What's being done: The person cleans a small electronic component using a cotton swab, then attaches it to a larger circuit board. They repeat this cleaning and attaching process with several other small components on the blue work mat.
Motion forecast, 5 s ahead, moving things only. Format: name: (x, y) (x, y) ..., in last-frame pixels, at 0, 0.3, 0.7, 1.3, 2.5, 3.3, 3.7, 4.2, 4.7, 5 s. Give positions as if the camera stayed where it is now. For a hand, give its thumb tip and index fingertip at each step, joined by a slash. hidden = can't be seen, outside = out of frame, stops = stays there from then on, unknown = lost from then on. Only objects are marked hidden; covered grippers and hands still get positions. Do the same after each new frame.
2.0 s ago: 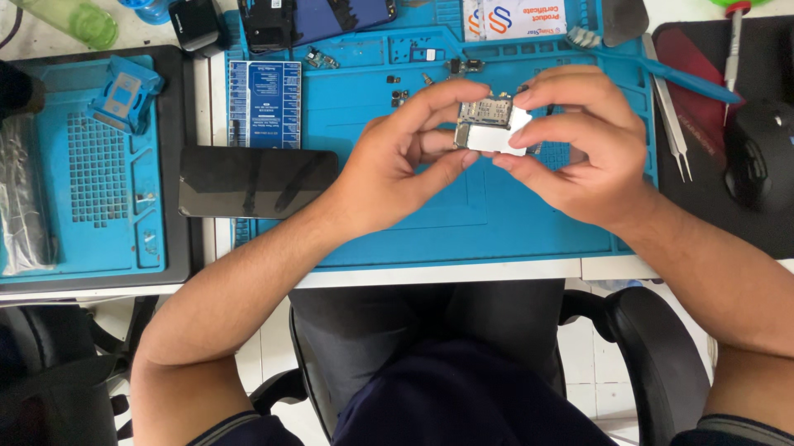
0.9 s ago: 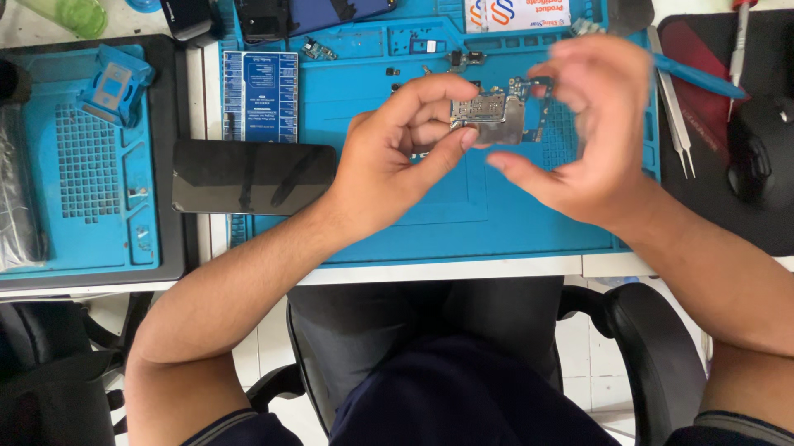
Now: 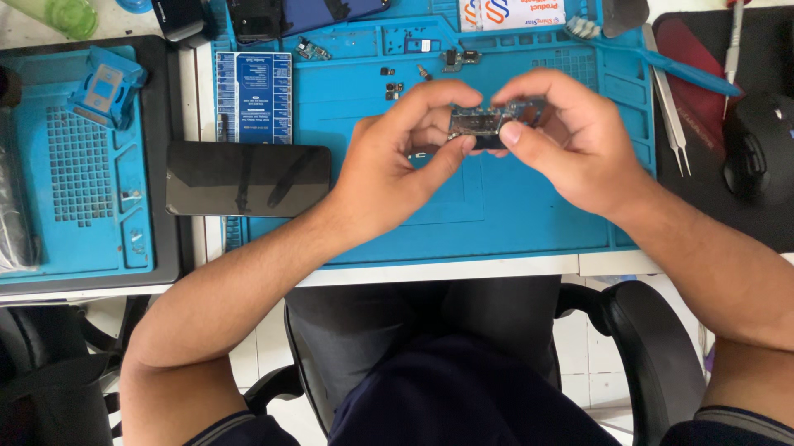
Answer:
phone circuit board with metal shields: (496, 124) (496, 132) (483, 129) (488, 122) (471, 132) (451, 134) (452, 133) (452, 138) (341, 94) (340, 208)
left hand: (466, 145)/(476, 97) (472, 151)/(478, 110) (465, 145)/(470, 103) (471, 154)/(472, 92) (469, 154)/(462, 119) (460, 139)/(446, 120) (464, 140)/(460, 114) (470, 150)/(455, 124) (383, 111)/(334, 74) (344, 207)/(320, 153)
right hand: (510, 135)/(501, 108) (508, 134)/(501, 126) (496, 149)/(489, 125) (491, 153)/(492, 110) (492, 149)/(495, 158) (483, 168)/(491, 165) (481, 166)/(494, 164) (490, 157)/(491, 170) (569, 68)/(575, 46) (634, 66)/(640, 41)

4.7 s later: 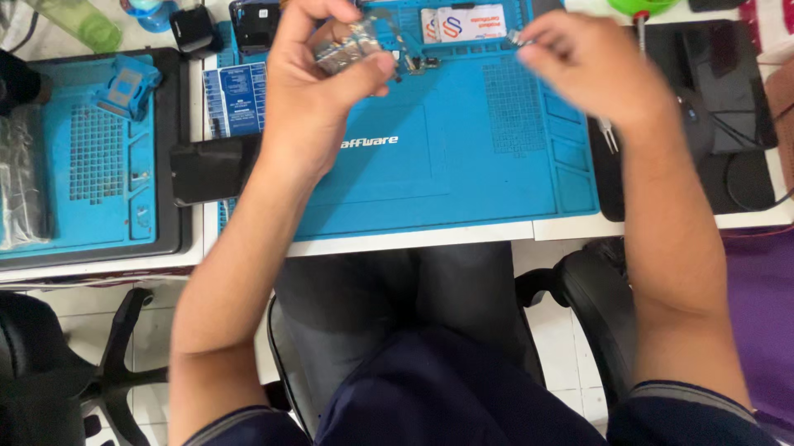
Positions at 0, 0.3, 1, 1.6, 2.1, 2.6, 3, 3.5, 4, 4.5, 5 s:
phone circuit board with metal shields: (360, 47) (365, 103) (394, 127) (401, 142) (404, 148) (420, 142) (437, 142) (439, 145) (423, 152) (427, 154) (410, 142)
blue toothbrush: (558, 51) (576, 49) (478, 158) (474, 156) (469, 160) (471, 167) (459, 173) (467, 172) (494, 157) (504, 154) (512, 168)
left hand: (389, 63)/(356, 31) (369, 97)/(353, 62) (329, 86)/(410, 71) (354, 90)/(410, 103) (371, 114)/(401, 98) (394, 111)/(414, 84) (411, 113)/(437, 81) (410, 110)/(428, 82) (399, 118)/(421, 96) (390, 105)/(430, 95) (372, 103)/(406, 90)
right hand: (526, 59)/(530, 45) (577, 67)/(580, 49) (521, 160)/(501, 152) (515, 163)/(492, 156) (510, 172)/(478, 160) (514, 180)/(478, 168) (509, 175)/(481, 162) (510, 179)/(482, 165) (532, 171)/(507, 158) (538, 167)/(513, 151) (545, 181)/(523, 167)

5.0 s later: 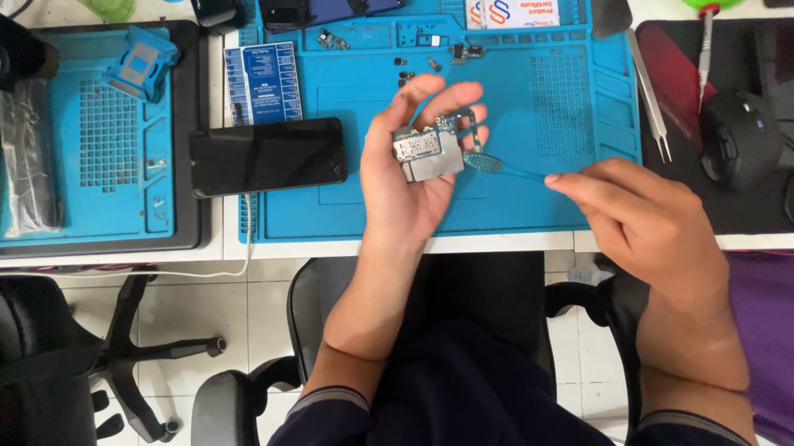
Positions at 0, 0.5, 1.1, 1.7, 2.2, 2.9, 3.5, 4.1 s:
phone circuit board with metal shields: (435, 146) (442, 141) (469, 153) (468, 157) (463, 162) (418, 150) (502, 170) (532, 153)
blue toothbrush: (548, 180) (525, 178) (516, 189) (540, 153) (543, 156) (636, 95) (631, 112) (631, 112)
left hand: (396, 105)/(433, 91) (401, 106)/(431, 99) (445, 118)/(461, 105) (450, 125)/(461, 103) (436, 111)/(455, 111) (387, 103)/(410, 105) (498, 136)/(510, 120) (497, 144)/(508, 113)
right hand: (575, 189)/(554, 176) (553, 187)/(523, 177) (546, 190)/(523, 186) (562, 173)/(533, 165) (565, 175)/(530, 161) (640, 109)/(648, 93) (507, 219)/(528, 149) (537, 182)/(565, 118)

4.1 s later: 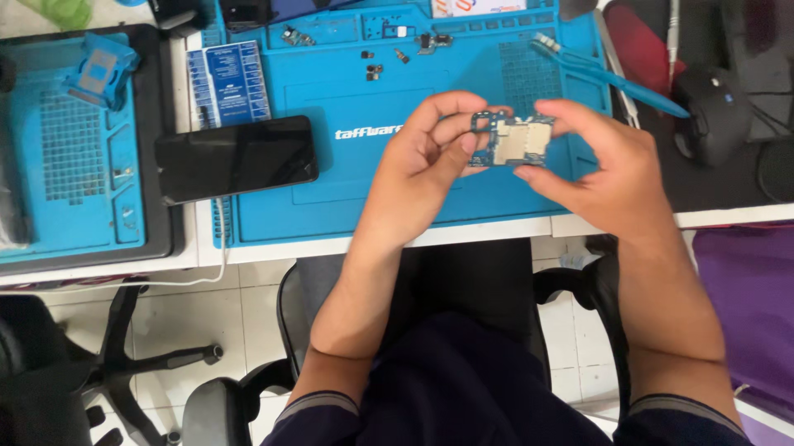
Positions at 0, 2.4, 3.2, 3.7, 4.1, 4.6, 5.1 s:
phone circuit board with metal shields: (511, 140) (479, 82) stops
white cotton swab: hidden hidden (448, 55) (437, 55) (445, 54) (477, 41) (568, 38)
tiny black camera module: (402, 56) hidden hidden hidden (425, 87) (449, 76) (449, 66)
left hand: (473, 134)/(482, 101) (363, 78)/(384, 60) (363, 85)/(375, 60) (377, 97)/(389, 66) (425, 94)/(417, 69) (434, 86)/(440, 85) (438, 80)/(431, 79)

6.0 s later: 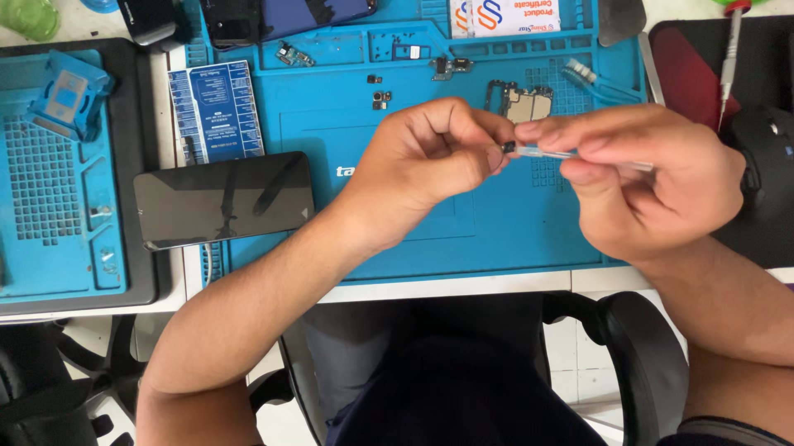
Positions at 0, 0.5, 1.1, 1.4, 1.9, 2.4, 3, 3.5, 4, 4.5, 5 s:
white cotton swab: (586, 157) (572, 171) (556, 159) (568, 149) (567, 147) (561, 145) (556, 150) (560, 142) (568, 138) (547, 153) (538, 145)
tiny black camera module: (507, 147) (510, 149) (506, 135) (506, 132) (504, 132) (503, 130) (501, 131) stops
left hand: (488, 161)/(486, 158) (493, 160)/(485, 159) (488, 149)/(487, 125) (485, 144)/(492, 119) (484, 144)/(492, 124) (487, 144)/(485, 134) (490, 142)/(484, 134) (489, 143)/(486, 132) (483, 142)/(482, 126) (479, 139)/(479, 122) (474, 138)/(476, 120)
right hand: (567, 158)/(587, 137) (552, 158)/(578, 150) (543, 149)/(566, 143) (548, 141)/(573, 130) (547, 142)/(571, 130) (541, 142)/(571, 125) (534, 144)/(567, 130) (541, 138)/(574, 125) (556, 139)/(601, 122) (527, 142)/(561, 135) (542, 129)/(549, 136)

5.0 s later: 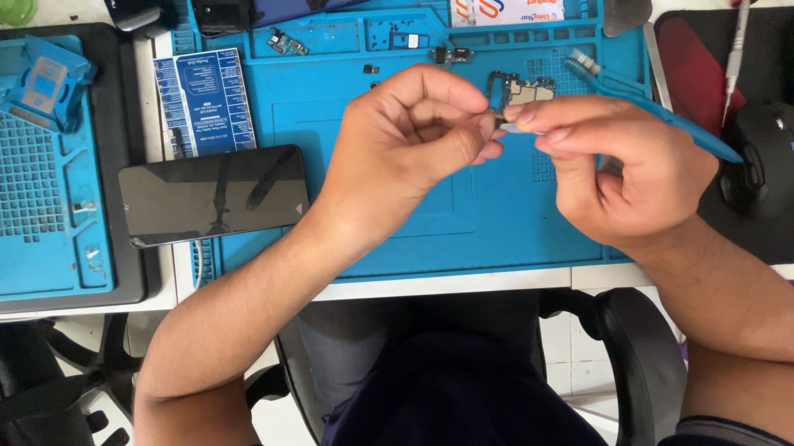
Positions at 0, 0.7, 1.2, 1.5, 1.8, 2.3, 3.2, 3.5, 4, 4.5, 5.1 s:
white cotton swab: (546, 136) (578, 120) (541, 135) (538, 138) (535, 141) (546, 132) (565, 138) (574, 132) (569, 122) (572, 116) (553, 97)
left hand: (476, 127)/(478, 108) (478, 132)/(484, 110) (484, 140)/(481, 117) (481, 131)/(476, 108) (480, 131)/(475, 108) (484, 129)/(478, 107) (482, 133)/(479, 113) (476, 133)/(477, 110) (476, 134)/(475, 110) (483, 130)/(501, 111) (437, 135)/(445, 126)
right hand: (550, 119)/(558, 127) (585, 116)/(608, 102) (552, 114)/(563, 125) (555, 118)/(542, 140) (534, 119)/(541, 129) (540, 121)/(564, 113) (537, 145)/(569, 123) (562, 134)/(589, 110) (560, 123)/(586, 109) (571, 118)/(590, 105) (544, 99)/(557, 96)

